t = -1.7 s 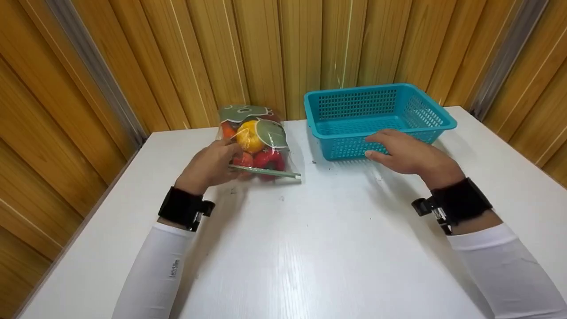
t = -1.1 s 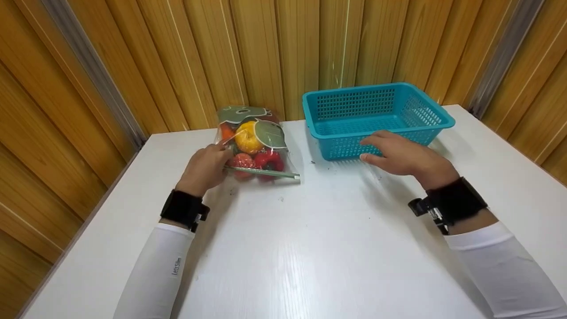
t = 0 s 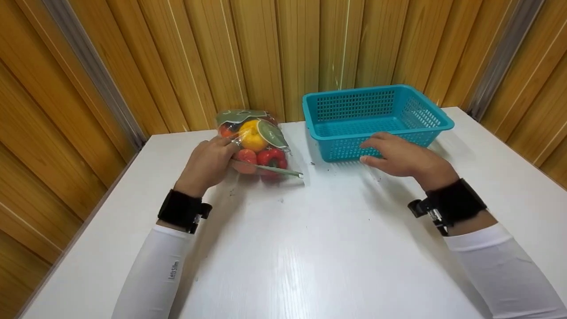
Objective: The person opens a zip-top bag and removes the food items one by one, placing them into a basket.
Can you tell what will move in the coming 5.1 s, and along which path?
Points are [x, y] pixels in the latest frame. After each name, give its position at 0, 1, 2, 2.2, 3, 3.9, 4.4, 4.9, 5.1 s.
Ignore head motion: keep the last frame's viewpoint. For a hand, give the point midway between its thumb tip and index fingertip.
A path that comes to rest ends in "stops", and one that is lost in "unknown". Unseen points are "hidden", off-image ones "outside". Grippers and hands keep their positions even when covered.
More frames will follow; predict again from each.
clear zip-top bag with green print: [257, 146] [268, 151] [271, 157] [272, 157] [276, 159] [276, 159] [282, 168] [249, 171] [246, 174]
red-yellow peach: [245, 161] [253, 161] [256, 163] [257, 163] [267, 164] [266, 164] [281, 183] hidden hidden
red bell pepper: [272, 161] [286, 159] [292, 163] [293, 163] [302, 163] [304, 162] [309, 166] hidden hidden
left hand: [240, 157] [246, 141] [249, 138] [250, 138] [252, 140] [247, 140] [268, 161] [317, 184] [314, 183]
right hand: [367, 156] [365, 158] [336, 172] [336, 176] [350, 163] [350, 155] [348, 154] [327, 177] [322, 186]

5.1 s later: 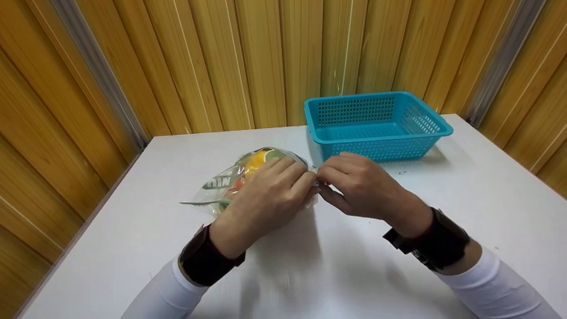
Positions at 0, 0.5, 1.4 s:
clear zip-top bag with green print: [251, 175] [250, 176] [286, 169]
left hand: [318, 185] [314, 183] [276, 161]
right hand: [324, 188] [321, 189] [349, 153]

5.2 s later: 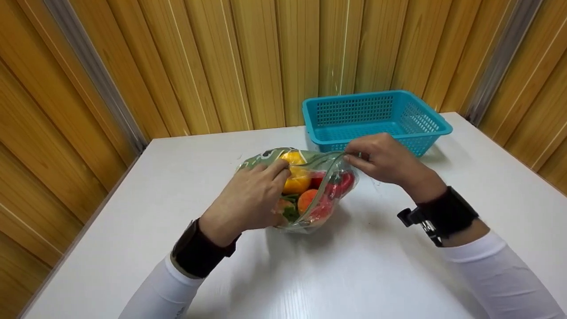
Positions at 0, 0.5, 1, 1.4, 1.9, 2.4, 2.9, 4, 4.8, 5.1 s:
clear zip-top bag with green print: [299, 186] [288, 172] [290, 170] [289, 167] [290, 167] [288, 165] [290, 165] [290, 166] [293, 168] [295, 171]
red-yellow peach: [313, 204] [294, 192] [297, 194] [306, 188] [305, 194] [305, 194] [306, 202] [315, 213] [325, 199] [333, 194]
red bell pepper: [333, 183] [316, 178] [320, 179] [322, 173] [323, 196] stops
red strawberry with green top: [285, 210] [271, 189] hidden hidden hidden hidden hidden hidden hidden hidden
left hand: [293, 202] [275, 179] [290, 190] [302, 189] [297, 186] [301, 189] [303, 191] [306, 198] [302, 196] [301, 197]
right hand: [350, 162] [345, 162] [355, 166] [362, 157] [345, 165] [312, 199] [307, 211] [310, 219] [324, 208] [330, 199]

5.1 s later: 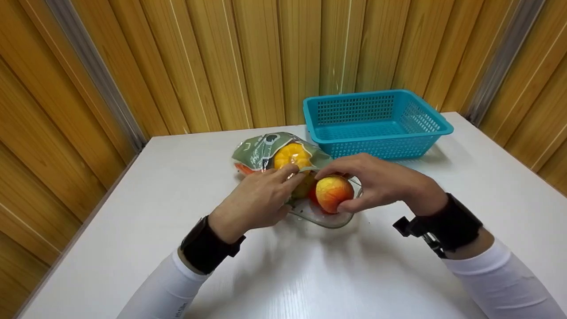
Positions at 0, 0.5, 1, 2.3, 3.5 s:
red-yellow peach: [334, 193] [351, 147] [379, 127] [398, 126] [390, 124]
right hand: [332, 198] [349, 149] [381, 126] [402, 126] [399, 123]

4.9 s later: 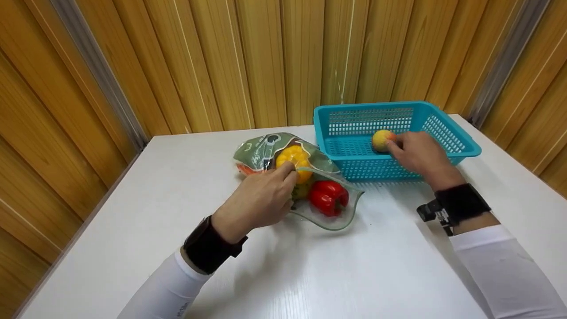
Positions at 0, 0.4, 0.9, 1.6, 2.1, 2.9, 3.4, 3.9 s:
red bell pepper: [329, 198] [329, 198] [329, 198] [323, 201] [322, 199] [319, 199] [314, 193] [321, 183]
right hand: [394, 150] [370, 148] [334, 192] [318, 209] [324, 205] [316, 209] [310, 206] [318, 196]

